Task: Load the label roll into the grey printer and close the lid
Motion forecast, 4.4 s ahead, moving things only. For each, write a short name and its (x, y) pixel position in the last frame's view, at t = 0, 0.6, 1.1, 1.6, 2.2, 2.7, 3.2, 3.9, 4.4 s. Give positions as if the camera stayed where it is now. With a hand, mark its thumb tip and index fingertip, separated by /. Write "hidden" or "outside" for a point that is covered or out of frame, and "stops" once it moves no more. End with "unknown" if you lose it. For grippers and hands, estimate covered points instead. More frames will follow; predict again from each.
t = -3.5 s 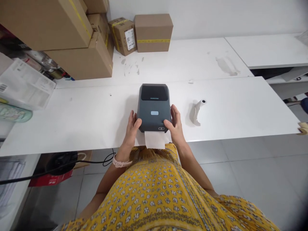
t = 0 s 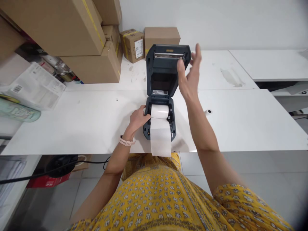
wide white label roll: (160, 112) (159, 113) (191, 99) (191, 103) stops
small narrow paper roll: (208, 113) (208, 113) (208, 113) (208, 113) (224, 136) (159, 120) stops
left hand: (147, 116)/(147, 107) (146, 116)/(147, 107) (146, 116)/(147, 107) (147, 115)/(147, 107) (146, 116)/(147, 107) (145, 118)/(146, 110) (149, 118)/(148, 110) (157, 119)/(158, 118) (160, 120)/(159, 118)
right hand: (180, 64)/(191, 43) (155, 120)/(150, 103) (190, 104)/(190, 86) (216, 112)/(215, 102) (227, 148)/(209, 132) (156, 122)/(152, 117) (158, 122)/(151, 118) (160, 121)/(156, 121) (159, 148)/(155, 135)

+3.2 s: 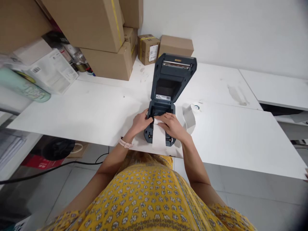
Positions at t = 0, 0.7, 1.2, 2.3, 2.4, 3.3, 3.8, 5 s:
grey label printer with hinged lid: (164, 99) (164, 99) (164, 99) (164, 99) (165, 99) (162, 120) stops
small narrow paper roll: (159, 122) (160, 123) (161, 123) (158, 148) stops
left hand: (151, 118)/(152, 111) (159, 121)/(160, 119) (161, 122)/(161, 120) (148, 120)/(151, 120) (143, 120)/(146, 119) (155, 130)/(152, 118) (151, 149)/(151, 156) (141, 133)/(142, 138)
right hand: (159, 123)/(153, 118) (161, 123)/(157, 122) (156, 148)/(154, 134) (225, 54)/(210, 46) (217, 47)/(190, 49) (168, 135)/(178, 122) (170, 136)/(178, 123) (161, 134)/(160, 130)

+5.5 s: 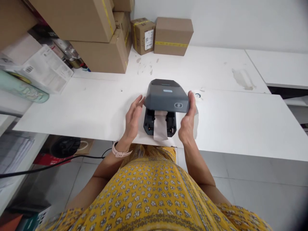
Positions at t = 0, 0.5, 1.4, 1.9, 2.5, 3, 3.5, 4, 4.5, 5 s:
grey label printer with hinged lid: (164, 106) (163, 91) stops
wide white label roll: (197, 97) (197, 97) (197, 97) (197, 97) (197, 97) (197, 97) (198, 96) (192, 97) (160, 103) (159, 106)
small narrow paper roll: (161, 116) (161, 116) (164, 98) (166, 82) (219, 123) (211, 116) stops
left hand: (139, 107)/(142, 97) (153, 111)/(148, 100) (147, 111)/(147, 95) (146, 111)/(148, 96) (148, 110)/(149, 98) (149, 109)/(146, 96) (148, 109)/(145, 95) (148, 110)/(146, 96) stops
right hand: (183, 120)/(192, 95) (168, 96)/(160, 91) (160, 99)/(152, 90) (163, 82)/(155, 80) (221, 125)/(222, 118) (219, 117)/(221, 107) (195, 102)/(193, 89) (190, 102)/(193, 94) (158, 112)/(157, 99) (153, 113)/(153, 100)

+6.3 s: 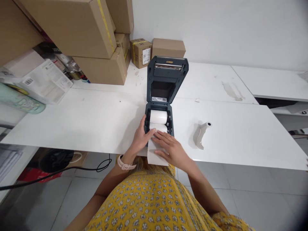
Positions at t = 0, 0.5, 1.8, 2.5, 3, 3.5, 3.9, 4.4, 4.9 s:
grey label printer with hinged lid: (161, 101) (162, 101) (160, 123) (159, 124) (159, 124) (159, 124) (159, 124) (160, 122) (160, 106)
wide white label roll: (158, 117) (159, 118) (159, 118) (159, 158) stops
left hand: (154, 127)/(146, 114) (154, 140)/(140, 124) (150, 134)/(144, 123) (158, 156)/(153, 161) (144, 148)/(143, 156) (145, 139)/(141, 127) (148, 141)/(141, 126) (140, 132)/(143, 119) (148, 119)/(144, 112)
right hand: (155, 151)/(149, 138) (198, 61)/(177, 56) (168, 137)/(177, 124) (168, 138)/(175, 125) (161, 139)/(159, 131) (158, 139)/(160, 131) (165, 139)/(164, 129) (180, 137)/(179, 118) (183, 77)/(200, 57)

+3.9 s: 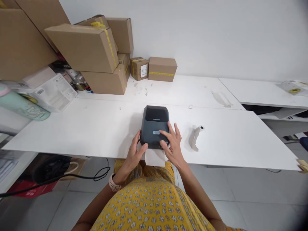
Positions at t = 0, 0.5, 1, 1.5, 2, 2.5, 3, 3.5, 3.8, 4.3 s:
grey label printer with hinged lid: (155, 127) (157, 124) (156, 111) (156, 108) stops
wide white label roll: (155, 157) (155, 157) (155, 157) (155, 157) (155, 121) (183, 116) (180, 120) stops
small narrow paper roll: (199, 130) (199, 130) (199, 130) (199, 130) (199, 130) (199, 130) (199, 130) (200, 128) (180, 130) (151, 125)
left hand: (146, 142)/(140, 129) (139, 132)/(141, 122) (146, 123)/(143, 117) (145, 126)/(144, 119) stops
right hand: (161, 139)/(160, 131) (174, 136)/(173, 121) (173, 86)/(185, 71) (158, 105)/(160, 94) (155, 129)/(147, 109) (182, 121)/(181, 106) (205, 129)/(205, 118) (197, 131)/(197, 127) (189, 141)/(176, 132) (152, 125)/(147, 121)

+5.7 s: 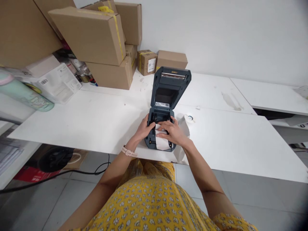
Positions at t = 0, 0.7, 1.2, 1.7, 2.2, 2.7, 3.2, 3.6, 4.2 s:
left hand: (154, 122)/(152, 113) (153, 123)/(153, 113) (153, 123)/(152, 113) (152, 123)/(161, 124) (157, 127)/(163, 133) (156, 126)/(162, 134) (157, 128)/(163, 135) (154, 129)/(162, 136) (155, 133)/(162, 139)
right hand: (156, 134)/(158, 132) (162, 130)/(157, 132) (157, 136)/(157, 129) (156, 136)/(157, 118) (161, 137)/(158, 124) (169, 120)/(168, 117) (167, 122)/(164, 115) stops

